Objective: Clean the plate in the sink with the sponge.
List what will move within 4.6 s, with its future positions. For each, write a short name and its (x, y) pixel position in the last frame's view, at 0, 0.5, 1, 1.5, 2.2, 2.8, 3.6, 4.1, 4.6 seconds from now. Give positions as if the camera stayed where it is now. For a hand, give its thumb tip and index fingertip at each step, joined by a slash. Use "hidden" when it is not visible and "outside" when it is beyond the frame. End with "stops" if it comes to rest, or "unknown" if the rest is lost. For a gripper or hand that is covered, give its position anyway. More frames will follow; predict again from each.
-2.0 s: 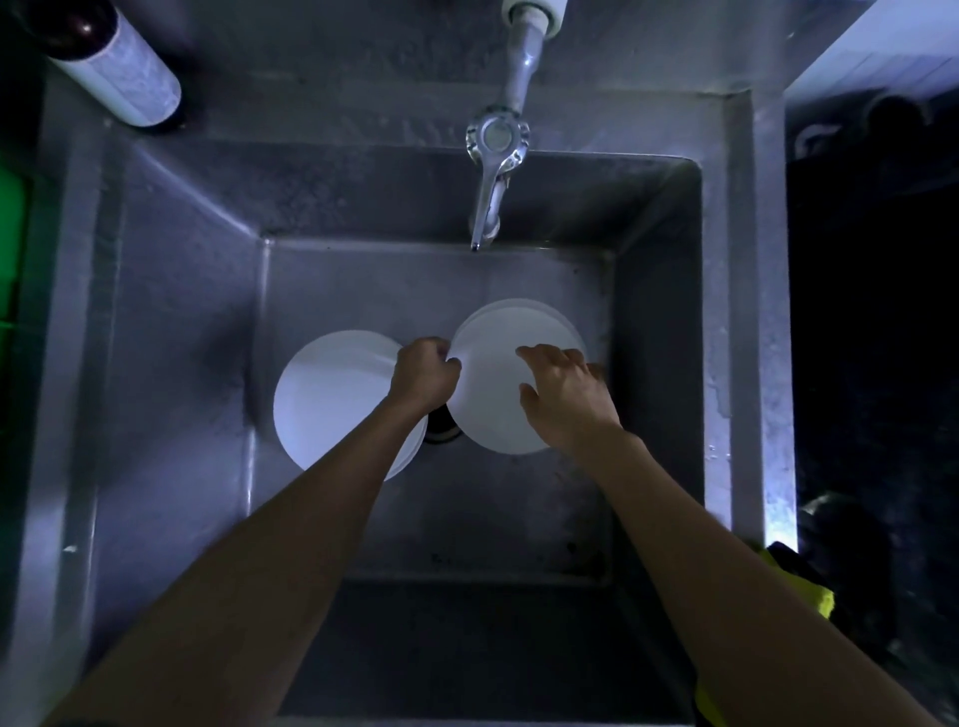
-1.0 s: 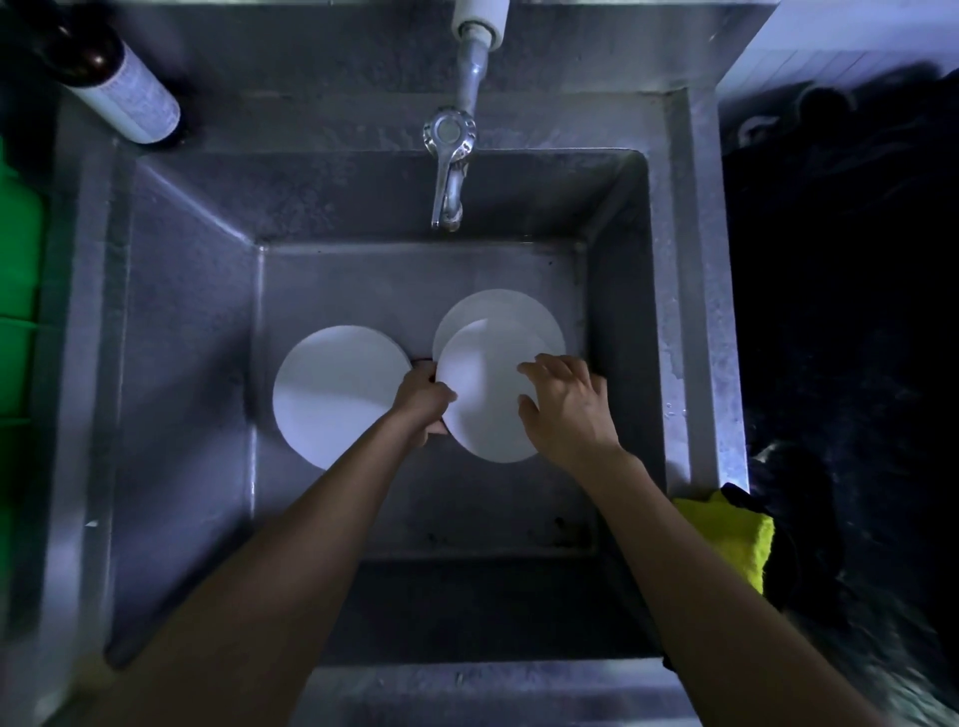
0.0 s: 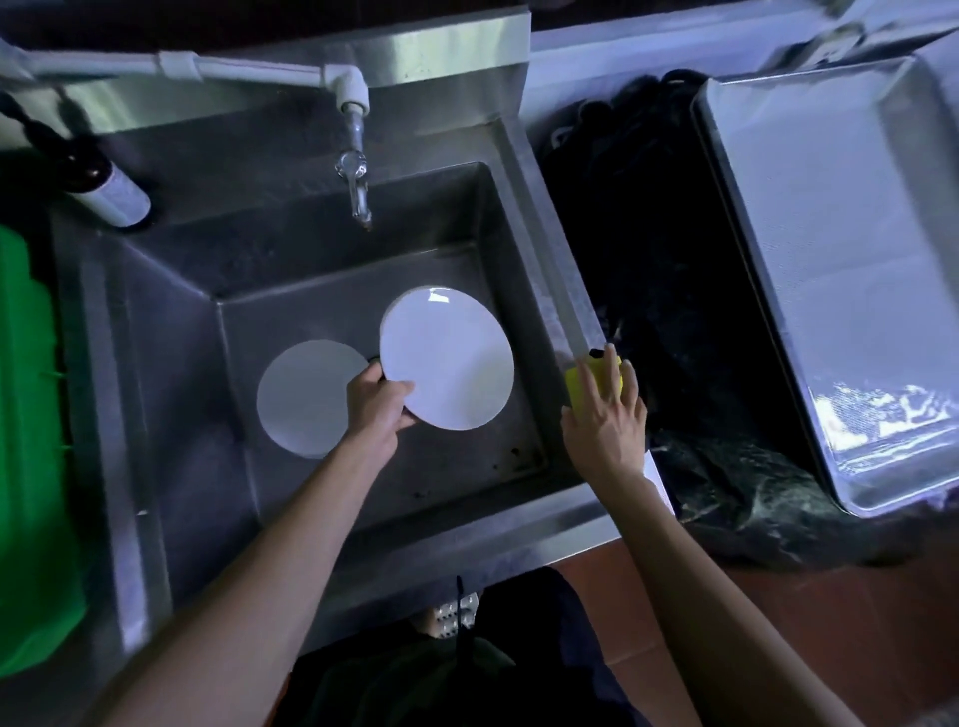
white round plate: (447, 358) (457, 367) (454, 362) (415, 346) (430, 359) (402, 335) (383, 322) (390, 332) (419, 347)
yellow sponge cloth with black trim: (593, 385) (597, 385) (479, 350) (424, 340) (360, 314) (429, 275) (373, 346) (420, 291) (349, 283)
left hand: (413, 389)/(412, 358) (423, 398)/(422, 366) (420, 404)/(418, 370) (381, 400)/(378, 367) (386, 408)/(386, 374) (370, 392)/(368, 362) (358, 396)/(349, 356) (359, 393)/(352, 361) (376, 402)/(377, 360)
right hand: (572, 414)/(583, 368) (593, 420)/(592, 368) (488, 383)/(474, 329) (436, 384)/(422, 330) (382, 343)/(357, 304) (441, 310)/(432, 267) (383, 390)/(370, 341) (432, 326)/(423, 280) (372, 318)/(351, 270)

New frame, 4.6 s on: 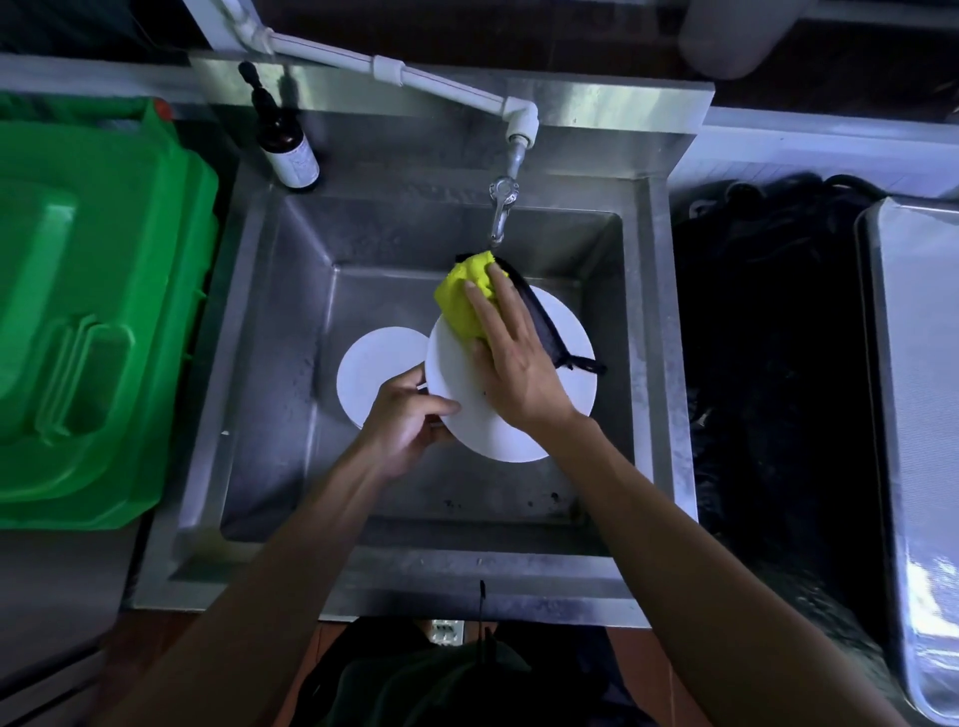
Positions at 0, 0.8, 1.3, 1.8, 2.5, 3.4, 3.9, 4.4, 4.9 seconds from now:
white round plate: (511, 373) (508, 381) (493, 368) (479, 352) (468, 346) (490, 354) (495, 361) (512, 350) (526, 318)
yellow sponge cloth with black trim: (470, 297) (450, 298) (532, 293) (541, 338) (497, 367) (571, 326) (545, 296) (562, 293) (576, 283)
left hand: (457, 410)/(469, 372) (446, 412)/(461, 377) (442, 413)/(452, 376) (438, 405)/(441, 364) (433, 403)/(431, 358) (426, 384)/(438, 353) (427, 353)/(450, 338) (455, 348)/(462, 341) (433, 318)/(459, 354)
right hand: (480, 334)/(476, 286) (464, 334)/(455, 288) (531, 324)/(542, 277) (529, 374)/(543, 328) (489, 403)/(501, 357) (549, 341)/(597, 288) (539, 327)/(556, 252) (566, 334)/(576, 255) (609, 325)/(596, 245)

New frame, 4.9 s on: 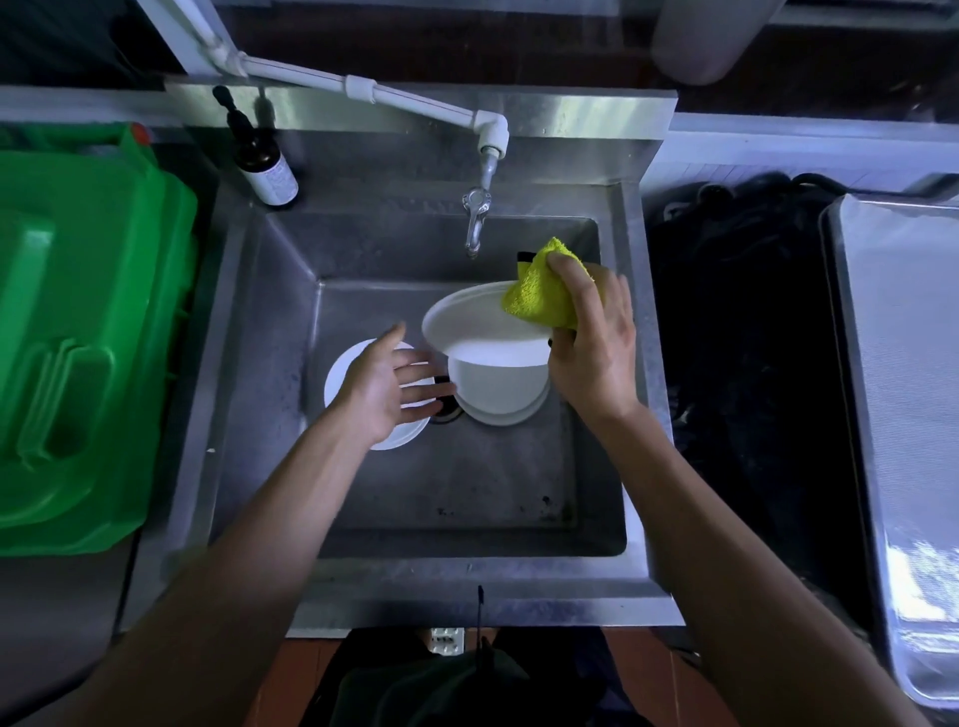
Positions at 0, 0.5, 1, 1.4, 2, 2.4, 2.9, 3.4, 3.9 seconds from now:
white round plate: (499, 324) (493, 322) (469, 310) (460, 323) (451, 347) (452, 357) (459, 358) (489, 395) (479, 394)
yellow sponge cloth with black trim: (545, 288) (542, 317) (524, 345) (504, 342) (475, 365) (500, 370) (538, 337) (506, 298) (428, 348)
left hand: (410, 328)/(438, 362) (454, 319)/(475, 326) (443, 320)/(447, 308) (444, 348)/(444, 331) (429, 378)/(430, 355) (431, 392)/(433, 367) (427, 394)/(434, 366) (449, 420)/(461, 394) (446, 418)/(452, 395)
right hand: (581, 328)/(561, 251) (574, 341)/(554, 285) (525, 384)/(529, 303) (504, 371)/(515, 313) (469, 382)/(485, 345) (498, 379)/(518, 337) (537, 338)/(556, 310) (505, 314)/(509, 276) (436, 376)/(424, 337)

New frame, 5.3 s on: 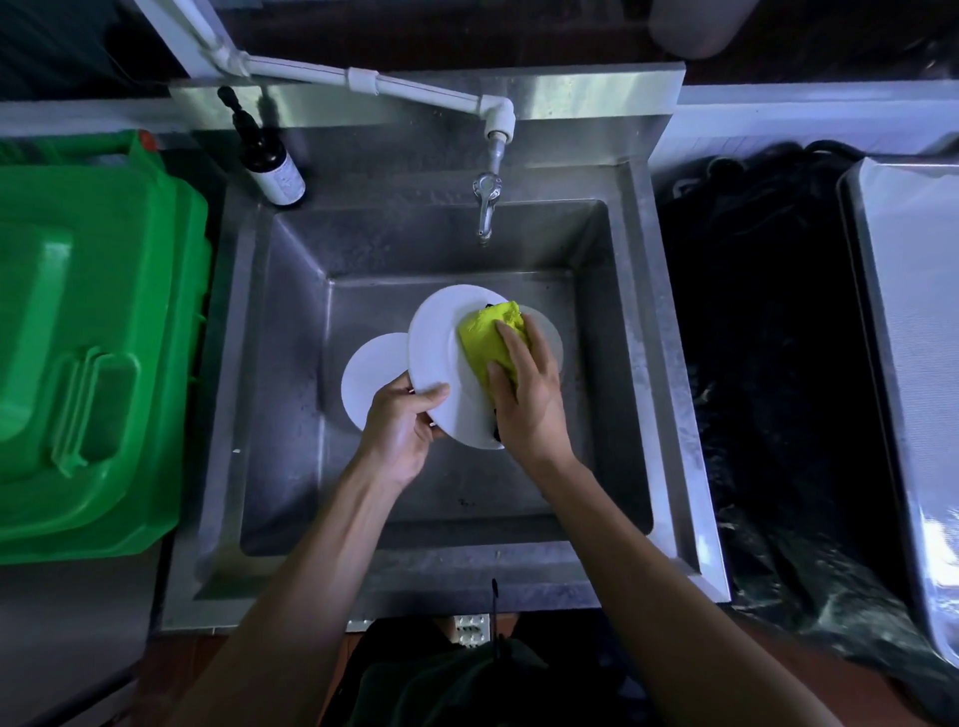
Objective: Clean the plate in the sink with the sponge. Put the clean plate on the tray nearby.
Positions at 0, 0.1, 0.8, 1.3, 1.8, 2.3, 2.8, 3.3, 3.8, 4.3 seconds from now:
white round plate: (472, 366) (467, 360) (447, 362) (457, 372) (488, 405) (484, 389) (472, 350) (581, 302) (815, 250) outside
yellow sponge cloth with black trim: (491, 339) (482, 348) (476, 385) (543, 345) (498, 306) (437, 332) (516, 355) (659, 363) (950, 374) outside
left hand: (450, 390)/(456, 367) (445, 384)/(449, 361) (428, 385)/(429, 367) (422, 409)/(430, 378) (448, 428)/(460, 401) (459, 407)/(464, 380) (450, 376)/(450, 367) (526, 339)/(511, 341) (790, 286)/(866, 286) outside
right hand: (495, 365)/(499, 327) (486, 373)/(490, 335) (476, 412)/(485, 371) (545, 352)/(561, 321) (503, 323)/(504, 283) (448, 360)/(441, 318) (527, 387)/(525, 339) (667, 408)/(671, 351) (953, 430)/outside outside

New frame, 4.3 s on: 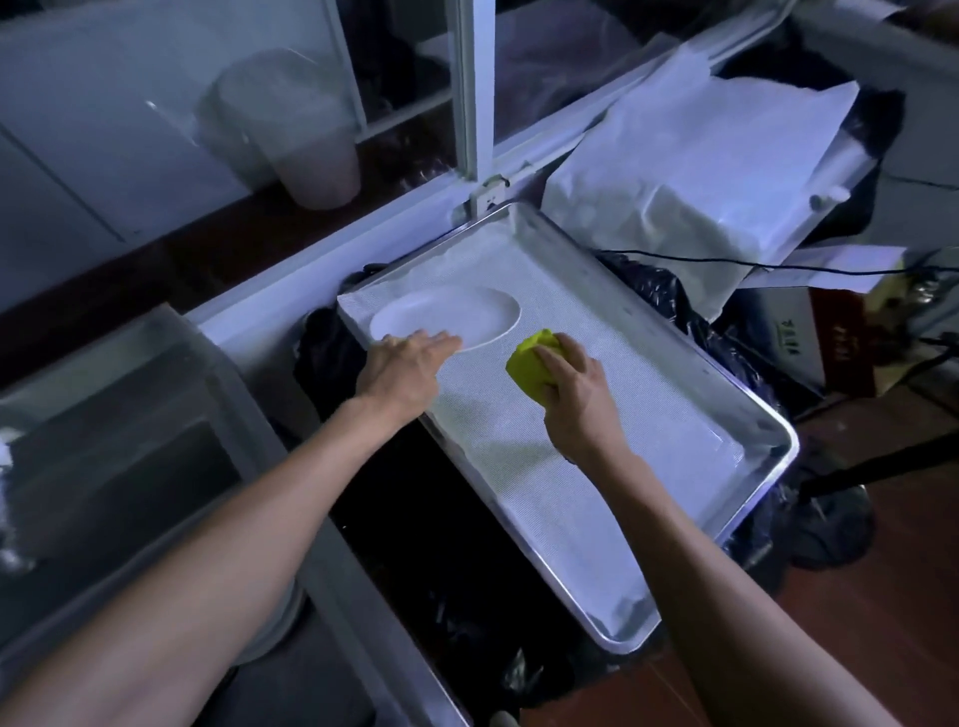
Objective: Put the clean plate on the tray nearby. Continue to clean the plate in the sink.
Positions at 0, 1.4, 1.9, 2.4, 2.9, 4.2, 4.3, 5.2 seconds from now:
white round plate: (445, 319) (492, 314) stops
yellow sponge cloth with black trim: (536, 366) (528, 364) (255, 477) (125, 585) (192, 566) (225, 605) (218, 614) (75, 700)
white round plate: (234, 588) (234, 588) (234, 588) (234, 588) (234, 588) (217, 625) (210, 632) (122, 664)
left hand: (416, 362)/(457, 336) (454, 397)/(448, 407) (208, 573)/(234, 555) (80, 684)/(106, 661) (166, 629)/(166, 607) (177, 668)/(183, 636) (173, 679)/(174, 642) outside/(74, 702)
right hand: (564, 404)/(537, 356) (548, 389)/(529, 352) (284, 504)/(256, 460) (152, 605)/(122, 573) (212, 580)/(191, 555) (239, 621)/(226, 594) (233, 630)/(217, 603) (91, 724)/(73, 687)

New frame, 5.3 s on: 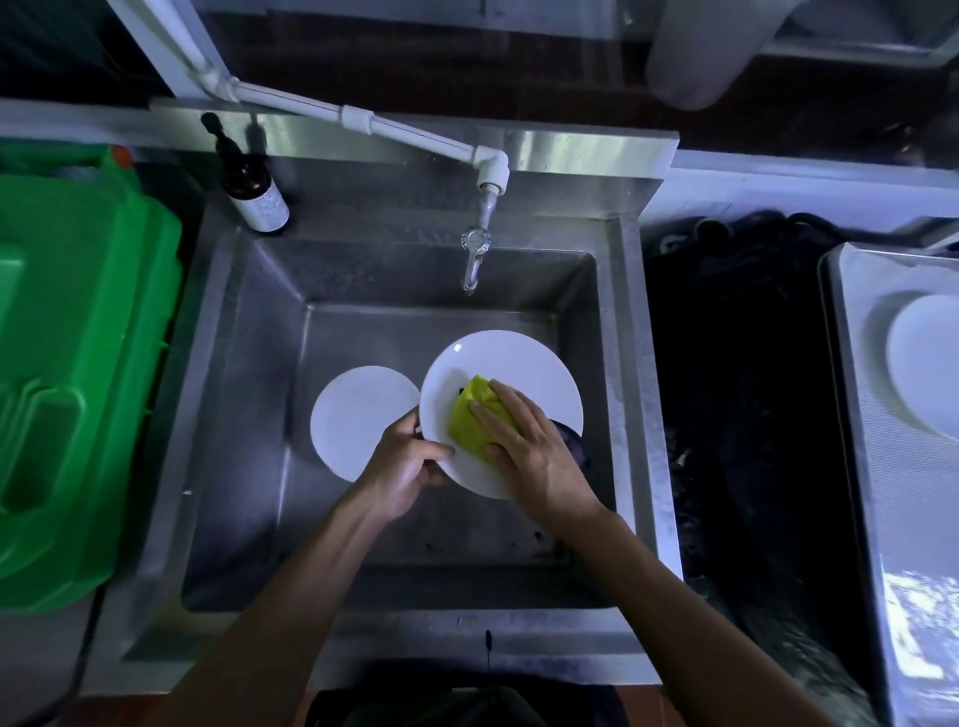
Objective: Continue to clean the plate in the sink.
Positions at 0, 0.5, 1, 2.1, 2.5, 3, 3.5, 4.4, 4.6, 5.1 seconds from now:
yellow sponge cloth with black trim: (478, 417) (464, 365) (539, 359) (498, 417) (537, 375) (492, 352) (455, 426) (522, 336) (536, 355) (485, 422)
white round plate: (501, 414) (504, 427) (502, 413) (488, 384) (488, 401) (520, 429) (516, 431) (495, 424) (491, 415) (478, 396)
left hand: (452, 457)/(464, 415) (449, 469)/(462, 424) (458, 464)/(462, 423) (455, 449)/(454, 401) (448, 460)/(450, 415) (467, 478)/(476, 433) (461, 482)/(476, 440) (450, 478)/(453, 426) (448, 470)/(452, 424) (443, 443)/(444, 405)
right hand: (487, 439)/(475, 401) (475, 389)/(468, 351) (547, 383)/(549, 345) (502, 447)/(507, 405) (546, 399)/(546, 361) (504, 378)/(494, 336) (469, 456)/(460, 418) (529, 362)/(533, 322) (545, 380)/(548, 342) (491, 448)/(497, 406)

